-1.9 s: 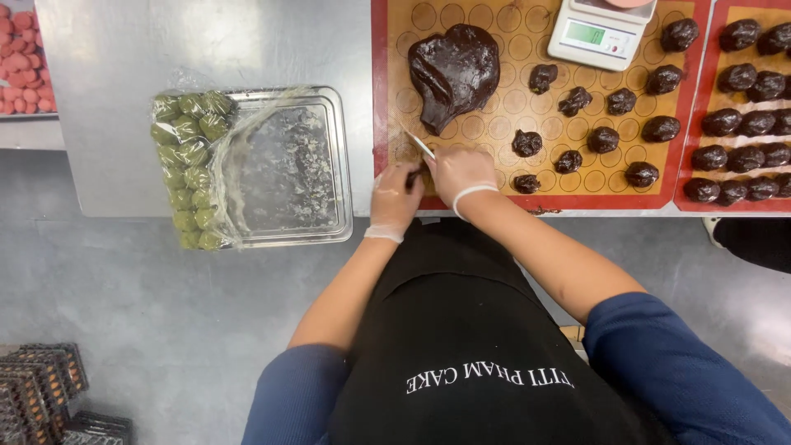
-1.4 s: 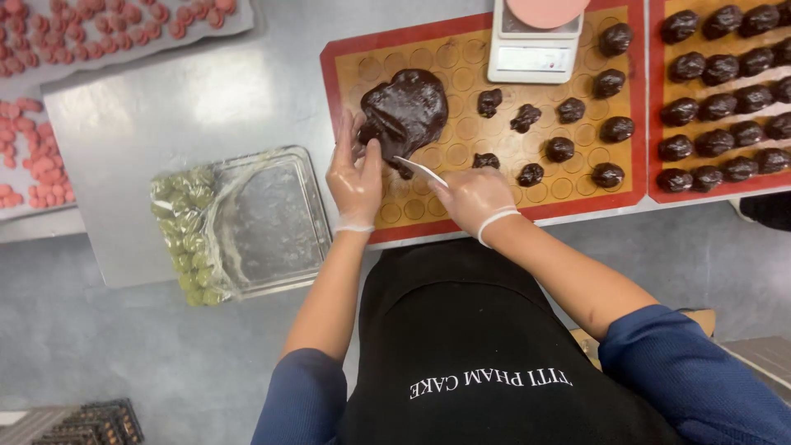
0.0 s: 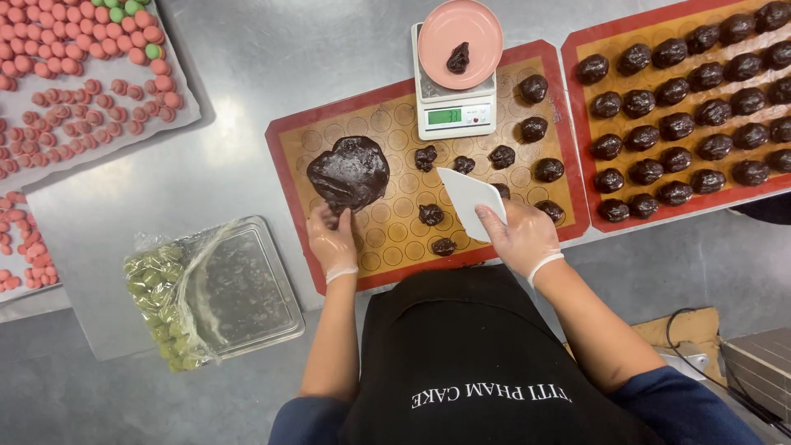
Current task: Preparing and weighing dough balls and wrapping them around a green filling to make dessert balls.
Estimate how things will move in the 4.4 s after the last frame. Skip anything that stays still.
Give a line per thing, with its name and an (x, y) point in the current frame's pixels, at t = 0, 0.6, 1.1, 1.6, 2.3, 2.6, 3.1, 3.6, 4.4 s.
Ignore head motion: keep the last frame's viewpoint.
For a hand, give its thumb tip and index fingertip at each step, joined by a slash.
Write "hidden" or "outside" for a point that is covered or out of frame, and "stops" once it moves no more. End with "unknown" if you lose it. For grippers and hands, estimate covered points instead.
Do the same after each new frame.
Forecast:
white plastic dough scraper: (472, 203) (487, 205) (526, 201) (550, 199) (489, 205) (444, 225) (387, 226) (343, 233) (374, 245)
large mass of chocolate dough: (350, 173) (352, 167) (356, 159) (356, 159) (356, 159) (326, 173) (331, 173) (327, 181) (340, 165)
small chocolate dough piece: (459, 58) (459, 58) (468, 52) (448, 38) (392, 233) stops
small chocolate dough piece: hidden hidden hidden hidden hidden hidden hidden (334, 239) (315, 255)
left hand: (350, 211)/(333, 209) (341, 170)/(315, 159) (472, 73)/(459, 36) (459, 41)/(447, 50) (405, 233)/(394, 214) (340, 182)/(314, 177) (341, 220)/(335, 206) (340, 235)/(329, 224) (309, 261)/(305, 238)
right hand: (480, 210)/(492, 218) (494, 210)/(500, 215) (534, 208)/(535, 214) (557, 207)/(557, 216) (491, 213)/(503, 219) (445, 233)/(459, 237) (386, 237)/(407, 233) (343, 242)/(369, 244) (381, 257)/(403, 264)

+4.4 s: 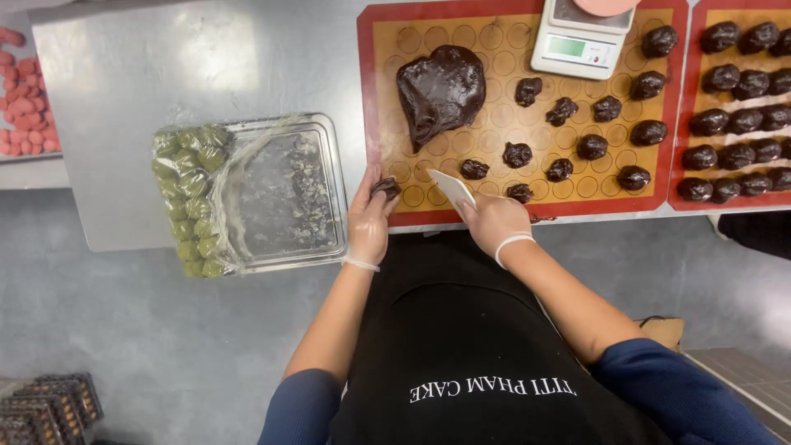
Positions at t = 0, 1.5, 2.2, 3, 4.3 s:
white plastic dough scraper: (451, 189) (651, 156) (652, 160) (598, 159) (383, 144)
large mass of chocolate dough: (441, 91) (446, 109) (451, 112) (443, 100) (449, 87)
small chocolate dough piece: (386, 188) outside stops
left hand: (381, 192)/(375, 168) (426, 118)/(402, 98) (401, 123)/(398, 115) (419, 141)/(401, 112) (413, 176)/(405, 168)
right hand: (460, 203)/(477, 215) (593, 186)/(585, 201) (592, 185)/(587, 198) (567, 177)/(568, 182) (401, 143)/(416, 151)

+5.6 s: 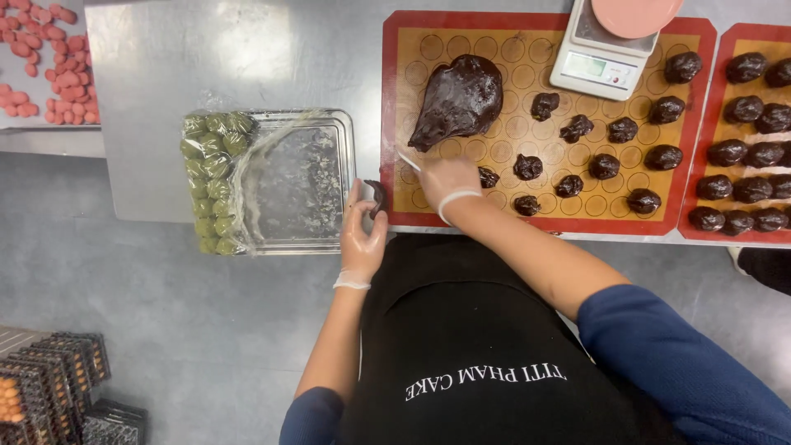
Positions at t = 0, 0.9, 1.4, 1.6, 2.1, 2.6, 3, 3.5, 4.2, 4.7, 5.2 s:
white plastic dough scraper: (410, 161) (480, 197) (480, 197) (480, 197) (480, 197) (480, 197) (480, 197) (438, 196) (438, 207) (452, 156) (399, 146)
small chocolate dough piece: outside outside outside outside (506, 132) (502, 144) stops
small chocolate dough piece: (374, 195) (393, 222) (427, 202) (421, 195) (425, 180) (541, 129) (618, 16) stops
left hand: (380, 213)/(373, 207) (386, 224)/(399, 207) (410, 204)/(430, 181) (420, 202)/(422, 175) (416, 170)/(432, 171) (486, 170)/(489, 164) (418, 191)/(392, 168) (397, 192)/(379, 181) (396, 176)/(389, 161) (418, 153)/(408, 145) (398, 176)/(395, 167)
right hand: (418, 174)/(433, 180) (656, 5)/outside outside outside (503, 153)/(497, 125) (543, 143)/(546, 113) (654, 28)/(650, 1) (422, 242)/(423, 192) (444, 229)/(433, 207) (459, 160)/(465, 163) (417, 155)/(427, 163)

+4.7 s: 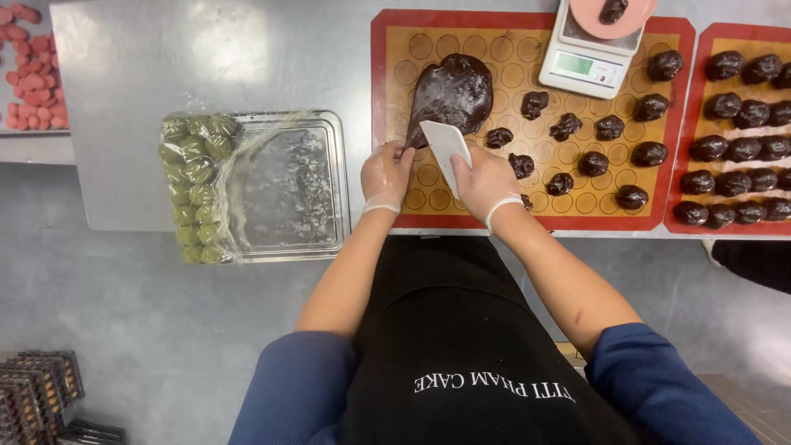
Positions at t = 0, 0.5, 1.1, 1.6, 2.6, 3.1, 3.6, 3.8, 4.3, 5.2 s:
white plastic dough scraper: (447, 153) (393, 144) (535, 187) (583, 181) (531, 140) (591, 127) (687, 154) (678, 153) (679, 153) (585, 172)
large mass of chocolate dough: (452, 96) (445, 98) (445, 98) (445, 98) (434, 98) (455, 91) stops
small chocolate dough piece: (613, 10) (613, 10) (613, 10) (613, 10) (613, 10) (613, 10) (604, 23) (600, 15) (591, 11) (420, 182)
tiny chocolate dough scrap: hidden (385, 180) (560, 31) (602, 3) hidden hidden hidden hidden hidden hidden
left hand: (411, 151)/(401, 143) (391, 174)/(388, 165) (557, 37)/(561, 21) (558, 6)/outside (422, 122)/(402, 100) (494, 50)/(490, 40) (599, 18)/(597, 9) (599, 3)/outside (594, 33)/outside (441, 184)/(428, 165)
right hand: (454, 157)/(460, 161) (410, 153)/(421, 161) (502, 207)/(506, 216) (524, 205)/(521, 213) (495, 168)/(498, 168) (538, 162)/(540, 168) (599, 188)/(590, 187) (592, 186)/(584, 188) (594, 182)/(584, 189) (543, 194)/(544, 190)

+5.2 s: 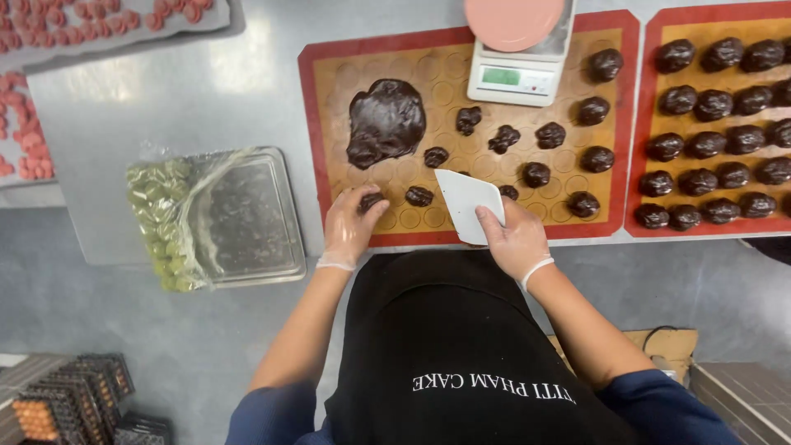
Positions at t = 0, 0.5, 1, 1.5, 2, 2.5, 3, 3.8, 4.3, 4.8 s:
white plastic dough scraper: (470, 204) (424, 215) (406, 212) (374, 187) (403, 208) (417, 225) (469, 220) (450, 228) (446, 225) (445, 232)
large mass of chocolate dough: (386, 121) (386, 121) (386, 121) (386, 121) (386, 121) (386, 121) (386, 121) (386, 117) (398, 112) (411, 116)
small chocolate dough piece: (370, 201) (366, 208) (362, 213) (360, 217) (338, 207) (492, 38) (519, 3) stops
left hand: (388, 202)/(377, 184) (393, 219)/(391, 202) (393, 218)/(386, 203) (383, 208)/(376, 198) (358, 209)/(349, 200) (489, 50)/(483, 35) (420, 132)/(410, 130) (351, 136)/(349, 111) (392, 163)/(373, 133) (436, 108)/(395, 50)
right hand: (478, 210)/(487, 203) (429, 222)/(443, 220) (411, 221)/(422, 220) (381, 197)/(392, 200) (412, 221)/(424, 228) (432, 244)/(435, 233) (478, 235)/(483, 238) (457, 241)/(464, 240) (451, 237)/(460, 236) (449, 243)/(456, 238)

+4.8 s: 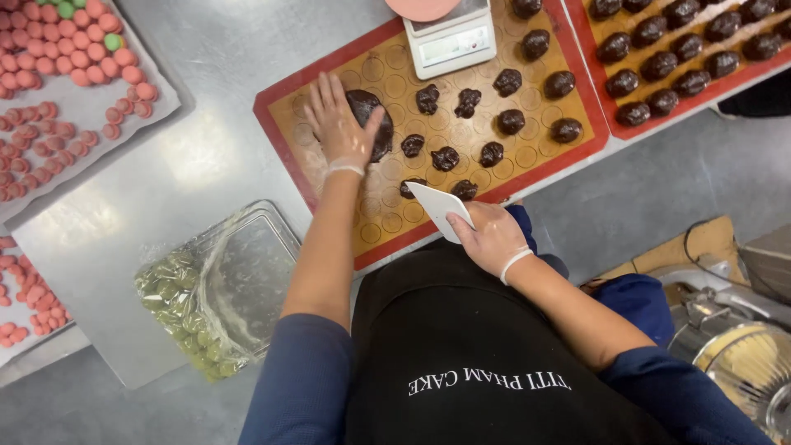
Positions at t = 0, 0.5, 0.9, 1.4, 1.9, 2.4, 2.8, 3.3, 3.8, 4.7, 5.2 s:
white plastic dough scraper: (441, 210) (462, 204) (466, 197) (473, 178) (447, 156) (383, 111) (387, 99) (375, 94) (334, 187) (354, 157) (380, 73)
large mass of chocolate dough: (367, 125) (361, 117) (362, 119) (369, 118) (353, 129) (356, 126) (362, 119) (357, 127) (356, 198) (347, 178) (348, 135)
left hand: (386, 107)/(330, 74) (366, 175)/(348, 152) (395, 147)/(364, 111) (398, 117)/(379, 66) (382, 146)/(377, 129) (368, 188)/(318, 159) (397, 153)/(335, 113) (360, 151)/(319, 117) (365, 211)/(315, 196) (367, 178)/(320, 180) (353, 138)/(312, 123)
right hand: (449, 218)/(453, 212) (471, 214)/(474, 210) (475, 203)/(479, 204) (479, 178)/(484, 182) (453, 153)/(459, 158) (382, 100)/(395, 106) (385, 82)/(399, 88) (367, 81)/(378, 79) (348, 193)/(360, 183) (354, 145)/(362, 146) (383, 65)/(395, 71)

